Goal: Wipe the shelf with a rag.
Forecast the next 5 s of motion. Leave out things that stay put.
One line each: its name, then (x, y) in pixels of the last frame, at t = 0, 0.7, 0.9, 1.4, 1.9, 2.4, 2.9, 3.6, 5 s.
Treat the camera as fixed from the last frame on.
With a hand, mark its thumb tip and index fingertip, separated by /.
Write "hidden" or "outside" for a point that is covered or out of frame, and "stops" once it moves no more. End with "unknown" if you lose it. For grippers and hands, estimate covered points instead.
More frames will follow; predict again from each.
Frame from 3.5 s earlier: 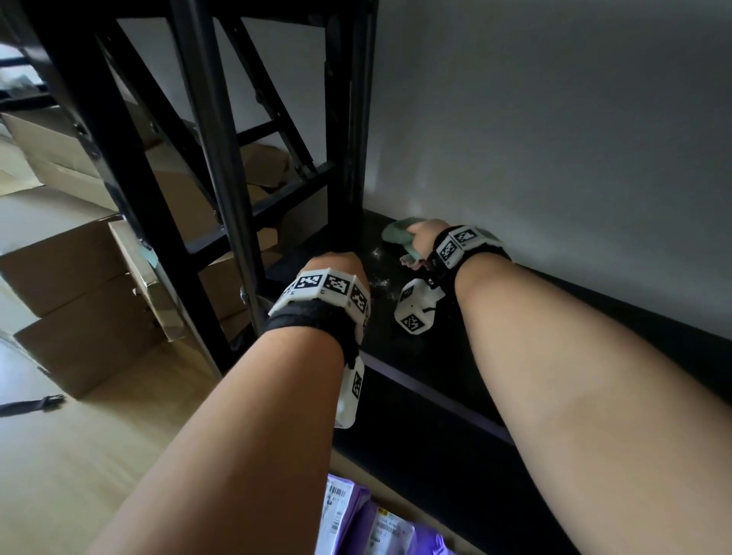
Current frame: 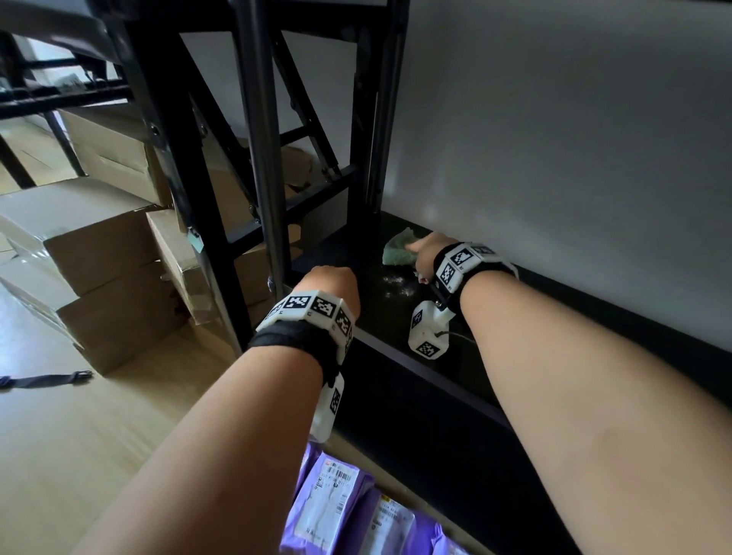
green rag: (399, 247) (428, 273) (409, 273) (378, 308) (416, 294) (382, 306) (371, 296) (361, 274) (299, 242)
left hand: (343, 300)/(341, 299) (325, 315)/(334, 304) (321, 319)/(327, 310) (327, 324)/(335, 300) (326, 325)/(328, 311) (304, 329)/(322, 291) (284, 324)/(302, 291) (280, 325)/(299, 286) (278, 309)/(296, 278)
right hand: (411, 260)/(412, 251) (417, 282)/(421, 286) (391, 282)/(412, 285) (395, 310)/(388, 305) (397, 298)/(398, 311) (379, 312)/(397, 317) (374, 320)/(384, 314) (359, 291)/(370, 304) (313, 264)/(312, 254)

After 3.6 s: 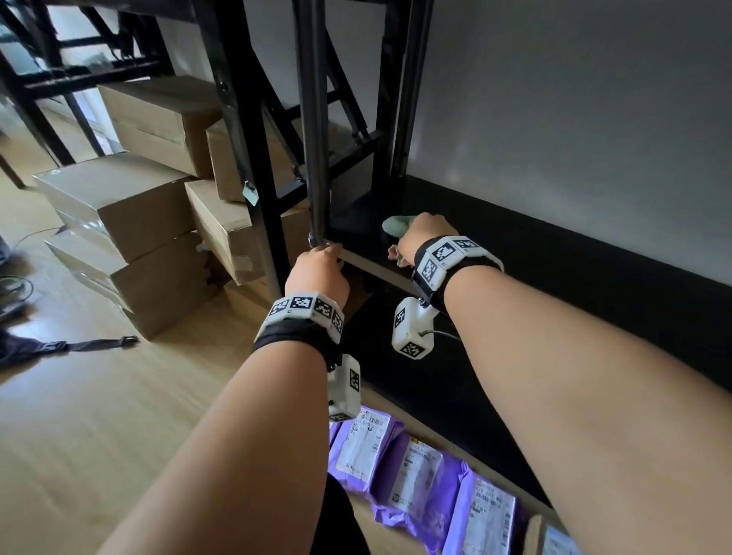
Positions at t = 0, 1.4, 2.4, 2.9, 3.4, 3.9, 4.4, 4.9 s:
green rag: (397, 227) (336, 200) (375, 223) (350, 242) (404, 281) (424, 284) (362, 257) (332, 243)
left hand: (325, 273)/(340, 239) (324, 258)/(337, 232) (308, 274)/(326, 258) (309, 284)/(327, 267) (336, 305)/(358, 271) (343, 306)/(361, 274) (314, 294)/(327, 275) (289, 279)/(301, 260)
right hand: (394, 243)/(406, 254) (351, 219)/(347, 212) (380, 243)/(397, 231) (350, 253)/(365, 245) (410, 295)/(431, 280) (441, 285)/(439, 270) (371, 263)/(368, 249) (341, 246)/(348, 241)

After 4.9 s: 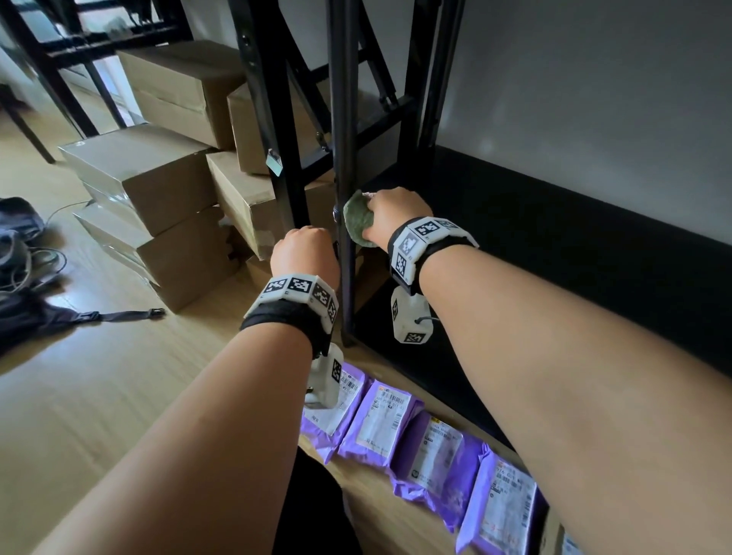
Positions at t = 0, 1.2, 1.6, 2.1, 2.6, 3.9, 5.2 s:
green rag: (358, 217) (581, 323) (720, 386) outside outside outside outside
left hand: (314, 254)/(325, 235) (511, 322)/(520, 286) (657, 367)/(669, 331) outside outside outside outside
right hand: (368, 220)/(374, 215) (608, 343)/(587, 297) outside outside outside outside outside

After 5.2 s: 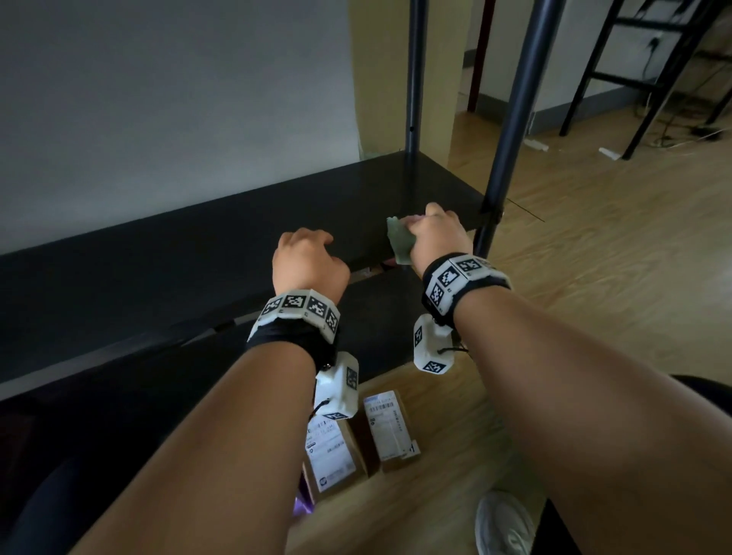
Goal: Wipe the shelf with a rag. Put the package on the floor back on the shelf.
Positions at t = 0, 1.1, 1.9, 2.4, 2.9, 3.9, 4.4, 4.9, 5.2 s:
green rag: (400, 239) (244, 297) (344, 271) (390, 322) (455, 354) (526, 410) (524, 412) stops
left hand: (326, 254)/(327, 231) (189, 335)/(195, 319) (267, 313)/(278, 301) (357, 328)/(374, 313) (441, 352)/(445, 359) (489, 404)/(501, 392) (436, 396)/(443, 379) (372, 422)/(371, 417) (372, 432)/(367, 428)
right hand: (419, 250)/(411, 227) (268, 300)/(260, 273) (364, 280)/(353, 244) (395, 316)/(382, 302) (474, 346)/(460, 332) (543, 398)/(540, 396) (500, 386)/(485, 373) (421, 411)/(416, 409) (409, 427)/(409, 436)

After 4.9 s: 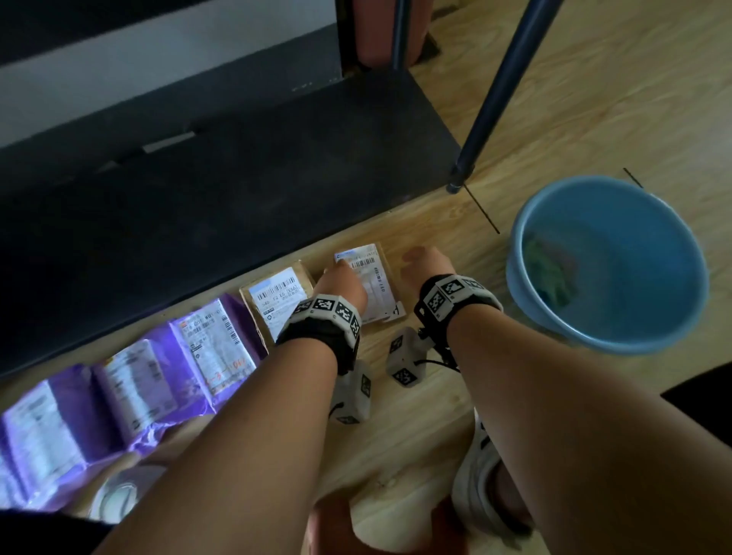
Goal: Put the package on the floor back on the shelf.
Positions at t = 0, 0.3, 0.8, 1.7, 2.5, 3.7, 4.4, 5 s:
small cardboard box: (368, 283) (365, 281) (361, 260) outside outside outside stops
larger cardboard box: (279, 301) (279, 301) (279, 301) (279, 301) (279, 301) (279, 301) (294, 313) (313, 256)
left hand: (347, 282)/(345, 275) (348, 292)/(341, 288) (346, 268)/(347, 264) outside outside (231, 277)/(248, 257) (261, 328)/(266, 340) (265, 283)/(248, 269)
right hand: (411, 268)/(404, 265) (395, 287)/(393, 296) (387, 274)/(388, 273) outside outside (322, 221)/(313, 207) (306, 303)/(309, 305) (319, 256)/(339, 231)

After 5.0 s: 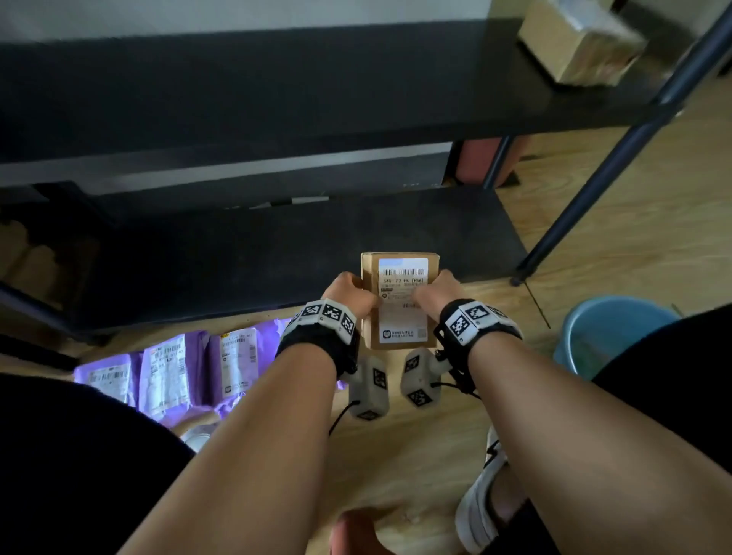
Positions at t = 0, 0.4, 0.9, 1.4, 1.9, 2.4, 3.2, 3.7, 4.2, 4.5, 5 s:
larger cardboard box: (400, 299) (445, 241) (506, 91) (471, 40) (458, 61) (474, 51) stops
purple mailer package: (276, 336) (276, 336) (276, 336) (276, 336) (276, 336) (276, 336) (276, 336) (304, 346) (301, 340) (294, 322) (273, 272)
left hand: (379, 299)/(366, 289) (435, 252)/(410, 222) (525, 41)/(480, 24) outside outside (293, 115)/(320, 97) (252, 290)/(259, 276) (280, 356)/(277, 348) (281, 345)/(282, 353) (280, 322)/(277, 330) (253, 268)/(237, 259)
right hand: (420, 292)/(434, 281) (490, 233)/(504, 214) (617, 49)/(628, 40) outside outside (383, 39)/(387, 63) (310, 268)/(309, 276) (319, 342)/(327, 347) (311, 337)/(316, 339) (313, 314)/(320, 304) (303, 255)/(317, 237)

